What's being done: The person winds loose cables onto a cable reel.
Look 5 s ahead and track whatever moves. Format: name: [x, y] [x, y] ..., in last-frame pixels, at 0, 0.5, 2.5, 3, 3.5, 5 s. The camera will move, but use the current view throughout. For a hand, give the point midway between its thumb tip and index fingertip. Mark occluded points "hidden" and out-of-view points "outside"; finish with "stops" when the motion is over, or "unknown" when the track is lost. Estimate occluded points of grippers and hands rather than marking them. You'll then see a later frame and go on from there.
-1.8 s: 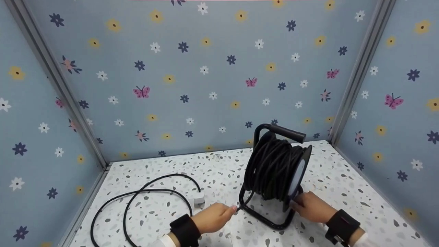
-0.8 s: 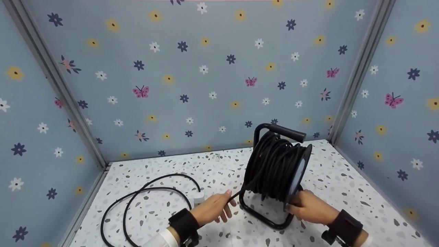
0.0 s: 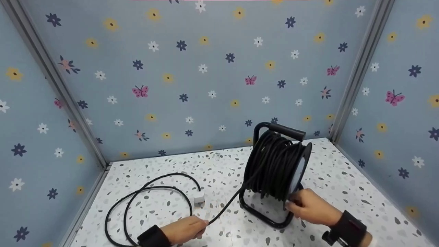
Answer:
black cable with white plug: [152, 187] [155, 184] [160, 192] [164, 194] [168, 196] [197, 220]
left hand: [198, 225] [214, 208] [174, 244] outside [221, 239] [207, 194]
right hand: [282, 205] [288, 188] [303, 145] [303, 145] [303, 155] [288, 195]

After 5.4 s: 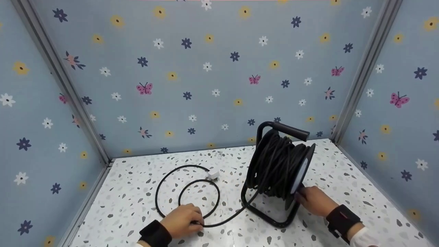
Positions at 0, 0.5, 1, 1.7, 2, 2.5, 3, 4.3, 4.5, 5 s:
black cable with white plug: [195, 222] [197, 218] [198, 216] [189, 210] [192, 205] [197, 201] [206, 200] [212, 216] [216, 213] [220, 212]
left hand: [199, 226] [204, 232] [212, 227] [230, 208] [239, 196] [248, 187] [206, 192] [225, 212] [232, 208] [241, 203]
right hand: [290, 195] [287, 199] [285, 208] [290, 200] [294, 186] [299, 171] [301, 169] [306, 147] stops

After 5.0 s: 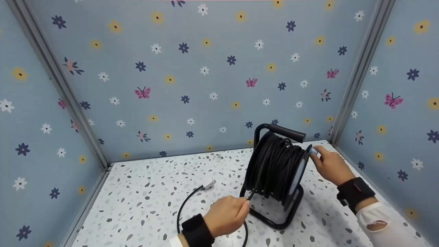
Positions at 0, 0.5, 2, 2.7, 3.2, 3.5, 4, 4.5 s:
black cable with white plug: [218, 214] [223, 208] [238, 209] [238, 213] [224, 213] [220, 208] [234, 210] [232, 211]
left hand: [240, 205] [245, 189] [239, 201] [243, 195] [222, 211] [209, 214] [231, 206] [244, 189]
right hand: [305, 149] [305, 155] [293, 188] [289, 199] [288, 199] [288, 200] [284, 207] [285, 208]

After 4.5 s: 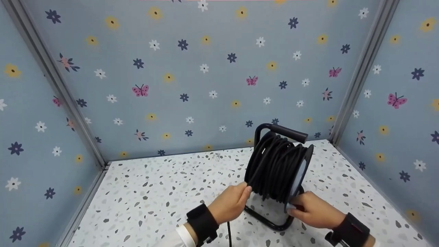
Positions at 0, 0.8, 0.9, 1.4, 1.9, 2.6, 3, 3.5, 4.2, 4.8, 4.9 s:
black cable with white plug: [232, 213] [224, 211] [228, 212] [248, 216] [245, 204] [239, 196] [228, 210] [232, 206] [233, 216] [253, 204] [256, 206]
left hand: [244, 190] [214, 222] [212, 224] [226, 233] [239, 205] [246, 183] [226, 207] [220, 210] [240, 188] [247, 198] [241, 202]
right hand: [286, 210] [287, 206] [288, 206] [290, 202] [295, 179] [303, 152] [304, 150] [305, 148] [305, 154] [300, 169] [299, 172]

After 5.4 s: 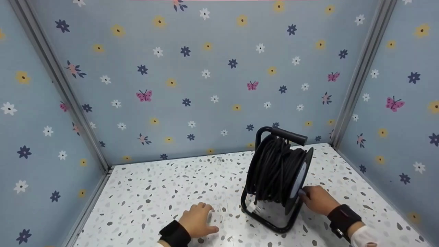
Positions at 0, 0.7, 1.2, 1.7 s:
black cable with white plug: [254, 202] [255, 183] [266, 156] [272, 145]
right hand: [295, 193] [288, 210] [286, 211] [286, 206]

